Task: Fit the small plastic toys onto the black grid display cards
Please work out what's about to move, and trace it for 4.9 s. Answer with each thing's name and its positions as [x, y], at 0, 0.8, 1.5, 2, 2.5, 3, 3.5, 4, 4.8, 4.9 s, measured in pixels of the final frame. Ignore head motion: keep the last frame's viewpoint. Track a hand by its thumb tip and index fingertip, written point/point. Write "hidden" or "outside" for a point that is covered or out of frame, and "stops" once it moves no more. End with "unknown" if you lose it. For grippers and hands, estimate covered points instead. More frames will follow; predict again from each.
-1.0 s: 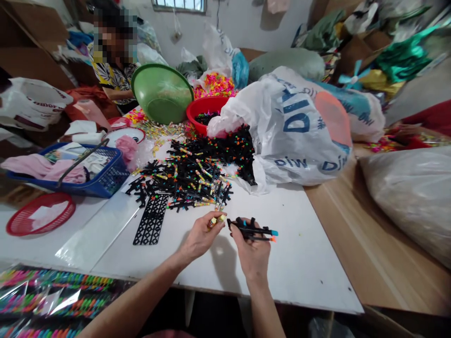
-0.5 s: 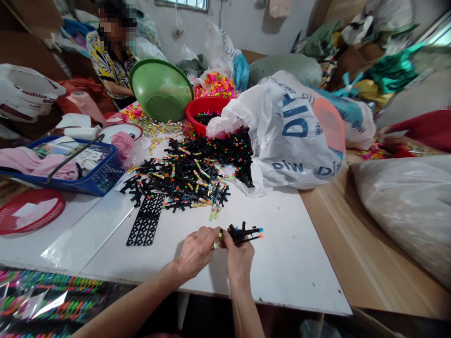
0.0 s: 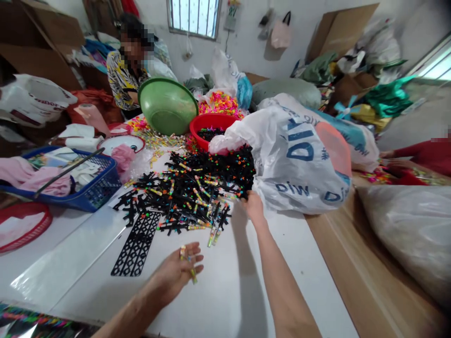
black grid display card: [135, 244] [135, 244] [135, 244] [135, 244] [135, 244] [154, 274] [160, 322] [159, 315] [106, 331] [106, 331]
small yellow candy tubes: [189, 264] [145, 230] hidden hidden hidden hidden hidden hidden hidden hidden
black toy gun: hidden hidden hidden [156, 210] [180, 240] [202, 232] [179, 260] [156, 253] hidden hidden
black toy gun: hidden hidden hidden hidden hidden hidden hidden hidden [183, 253] [164, 257]
left hand: [198, 259]/[199, 243] [155, 234]/[155, 221] [132, 193]/[135, 184] [145, 191]/[144, 185] [152, 158]/[147, 147] [146, 298]/[152, 272] [158, 329]/[168, 297] [151, 317]/[163, 288] [139, 247]/[151, 240] [138, 251]/[148, 245]
right hand: [240, 196]/[241, 190] [219, 232]/[217, 225] [151, 192]/[150, 190] [161, 211]/[164, 207] [193, 251]/[192, 250] [168, 255]/[176, 249] [153, 266]/[157, 265] [156, 256]/[155, 250] [149, 264]/[153, 262] [148, 263]/[153, 261]

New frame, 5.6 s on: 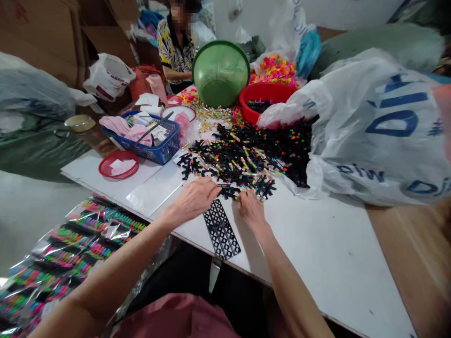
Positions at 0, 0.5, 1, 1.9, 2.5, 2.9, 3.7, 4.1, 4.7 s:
black grid display card: [221, 228] [221, 228] [221, 228] [221, 228] [221, 228] [221, 228] [221, 228] [218, 229] [212, 215]
black toy gun: [231, 192] [234, 219] hidden hidden hidden hidden hidden hidden hidden
black toy gun: hidden hidden hidden hidden [243, 167] [229, 219] hidden hidden hidden
black toy gun: hidden hidden hidden hidden hidden [261, 190] [264, 188] [244, 197] [210, 210]
left hand: [219, 189]/[215, 193] [218, 188]/[212, 197] [217, 183]/[211, 191] [220, 172]/[214, 189] [215, 183]/[213, 168] [204, 192]/[219, 173] [184, 186]/[186, 177] [210, 228]/[208, 218] [208, 222]/[210, 214]
right hand: [241, 200]/[238, 198] [215, 215]/[215, 215] [206, 210]/[205, 211] [204, 215]/[205, 216] [248, 176]/[247, 175] [209, 221]/[209, 219] [258, 203]/[261, 200] unknown

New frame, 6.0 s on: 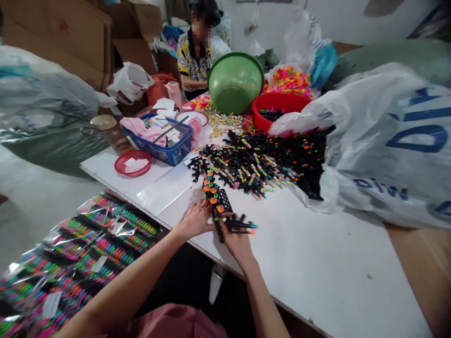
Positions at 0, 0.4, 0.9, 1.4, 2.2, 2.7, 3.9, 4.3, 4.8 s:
black toy gun: [238, 224] [217, 209] hidden hidden hidden hidden hidden hidden hidden
black toy gun: hidden hidden [246, 175] [228, 222] hidden hidden hidden hidden hidden
black toy gun: hidden hidden hidden hidden [262, 186] [232, 207] hidden hidden hidden
black toy gun: hidden hidden hidden hidden hidden hidden [249, 191] [248, 229] [212, 238]
left hand: [215, 227]/[214, 210] [215, 221]/[210, 212] [218, 217]/[211, 201] [213, 218]/[212, 198] [215, 217]/[211, 203] [216, 216]/[213, 200] [204, 213]/[205, 211] [211, 213]/[211, 202] [205, 215]/[205, 212]
right hand: [223, 224]/[219, 221] [224, 217]/[220, 215] [242, 189]/[247, 192] [220, 216]/[220, 217] [256, 200]/[256, 199] [225, 219]/[225, 215] [250, 182]/[254, 188] [229, 229]/[227, 225] [220, 233]/[219, 231]

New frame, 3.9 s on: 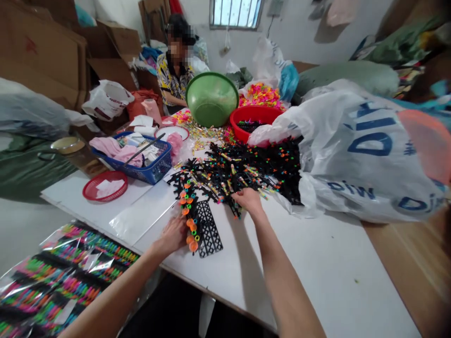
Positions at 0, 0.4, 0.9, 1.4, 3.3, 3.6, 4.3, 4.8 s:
black grid display card: [206, 228] [210, 221] [207, 228] [204, 244] hidden [209, 243] stops
black toy gun: [233, 203] [234, 245] [197, 261] [179, 278] hidden hidden hidden hidden
black toy gun: hidden hidden hidden hidden hidden hidden [224, 178] [242, 211]
left hand: [187, 234]/[189, 230] [196, 232]/[196, 219] [189, 236]/[189, 232] [182, 215]/[183, 204] unknown
right hand: [233, 194]/[238, 199] [214, 249]/[212, 244] [205, 255]/[205, 252] [237, 201]/[234, 198] [426, 188]/[448, 166] unknown

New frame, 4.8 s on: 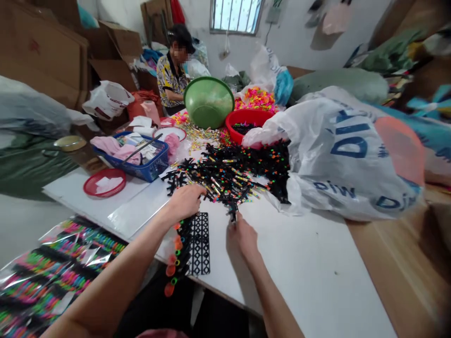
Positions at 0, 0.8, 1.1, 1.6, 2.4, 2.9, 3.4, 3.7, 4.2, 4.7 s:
black grid display card: [199, 243] [195, 246] [199, 242] [196, 246] [197, 239] [199, 236] [190, 242] [195, 234] [192, 239] [186, 241]
black toy gun: [233, 209] [196, 225] hidden hidden hidden hidden hidden hidden hidden hidden
black toy gun: hidden hidden [238, 194] [221, 226] hidden hidden hidden hidden hidden hidden
black toy gun: hidden hidden hidden hidden [230, 162] [243, 202] hidden hidden hidden hidden
black toy gun: hidden hidden hidden hidden hidden hidden hidden [223, 164] [218, 233] hidden
left hand: [198, 198]/[205, 194] [206, 192]/[204, 197] [196, 196]/[200, 196] [198, 197]/[201, 197] [196, 195]/[200, 196] [201, 198]/[202, 195] [203, 205]/[195, 207] [192, 199]/[193, 205] [201, 203]/[200, 203] [203, 208]/[197, 210]
right hand: [233, 226]/[236, 214] [198, 217]/[196, 217] [234, 200]/[243, 193] [202, 223]/[202, 222] [236, 170]/[235, 168] [220, 215]/[221, 209] unknown

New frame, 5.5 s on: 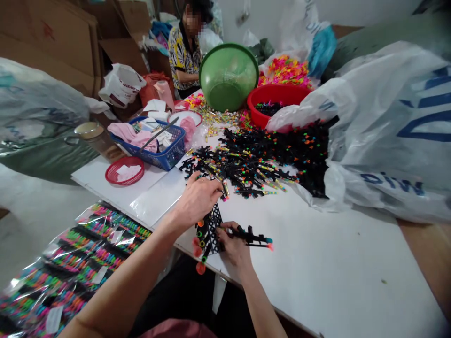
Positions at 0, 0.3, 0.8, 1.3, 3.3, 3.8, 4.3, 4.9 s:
black grid display card: [214, 230] [213, 232] [221, 227] [216, 231] [222, 223] [220, 237] [211, 237] [209, 224]
black toy gun: [250, 238] [218, 216] hidden hidden hidden hidden hidden hidden
black toy gun: hidden hidden hidden hidden [264, 185] [262, 205] [236, 233] hidden
left hand: [221, 189]/[224, 193] [227, 199]/[228, 194] [215, 204]/[228, 202] [219, 206]/[230, 204] [230, 208]/[225, 212] [223, 217]/[227, 222] [232, 227]/[230, 222] [226, 221]/[229, 216]
right hand: [220, 226]/[223, 226] [213, 221]/[211, 219] [228, 185]/[229, 184] unknown

